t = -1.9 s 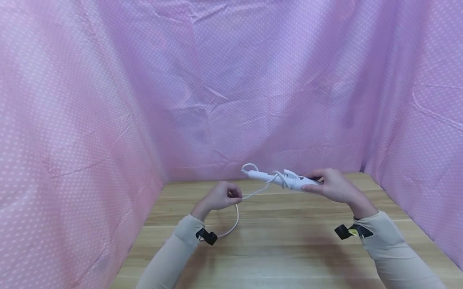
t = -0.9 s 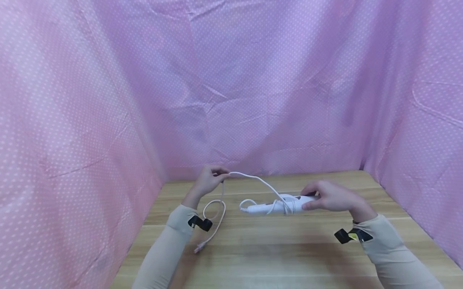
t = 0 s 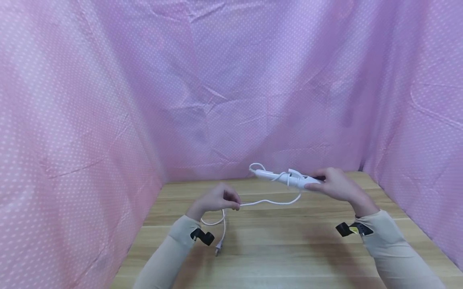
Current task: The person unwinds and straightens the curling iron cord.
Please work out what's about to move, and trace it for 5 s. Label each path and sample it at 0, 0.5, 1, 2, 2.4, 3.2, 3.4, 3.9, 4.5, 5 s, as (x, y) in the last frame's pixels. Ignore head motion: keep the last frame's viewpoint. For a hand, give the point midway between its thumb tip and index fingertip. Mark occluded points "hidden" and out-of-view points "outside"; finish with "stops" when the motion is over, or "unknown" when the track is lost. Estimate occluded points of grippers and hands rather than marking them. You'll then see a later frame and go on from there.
white curling iron with cord: (295, 181) (294, 182) (295, 198) (302, 197) (304, 181) (306, 172) (306, 174) (304, 184) (305, 207) (306, 217)
left hand: (238, 209) (239, 209) (227, 188) (202, 169) (207, 189) (223, 225) (220, 219) (216, 206) (209, 183) (193, 162)
right hand: (306, 185) (307, 185) (309, 200) (312, 199) (314, 186) (315, 176) (316, 179) (315, 187) (317, 206) (321, 218)

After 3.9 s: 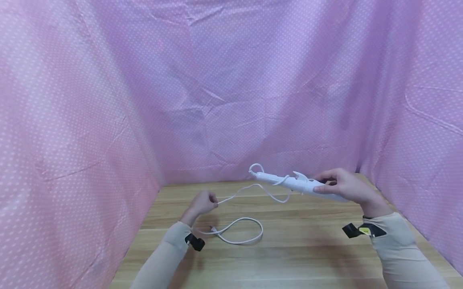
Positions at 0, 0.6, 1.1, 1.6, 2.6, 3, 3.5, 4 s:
white curling iron with cord: (302, 185) (303, 208) (304, 218) (310, 205) (312, 176) (311, 177) (307, 178) (306, 179)
left hand: (214, 207) (207, 184) (191, 164) (182, 164) (217, 213) (226, 224) (234, 229) (232, 230)
right hand: (312, 188) (314, 207) (318, 219) (322, 211) (324, 182) (321, 183) (318, 183) (316, 184)

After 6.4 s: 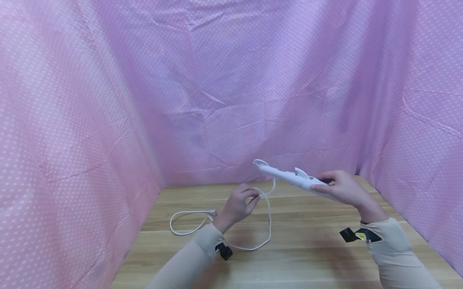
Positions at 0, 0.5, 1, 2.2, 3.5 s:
white curling iron with cord: (302, 181) (303, 195) (312, 204) (329, 194) (326, 210)
left hand: (258, 198) (236, 187) (222, 180) (226, 205) (233, 218)
right hand: (312, 186) (316, 199) (326, 208) (340, 202) (336, 217)

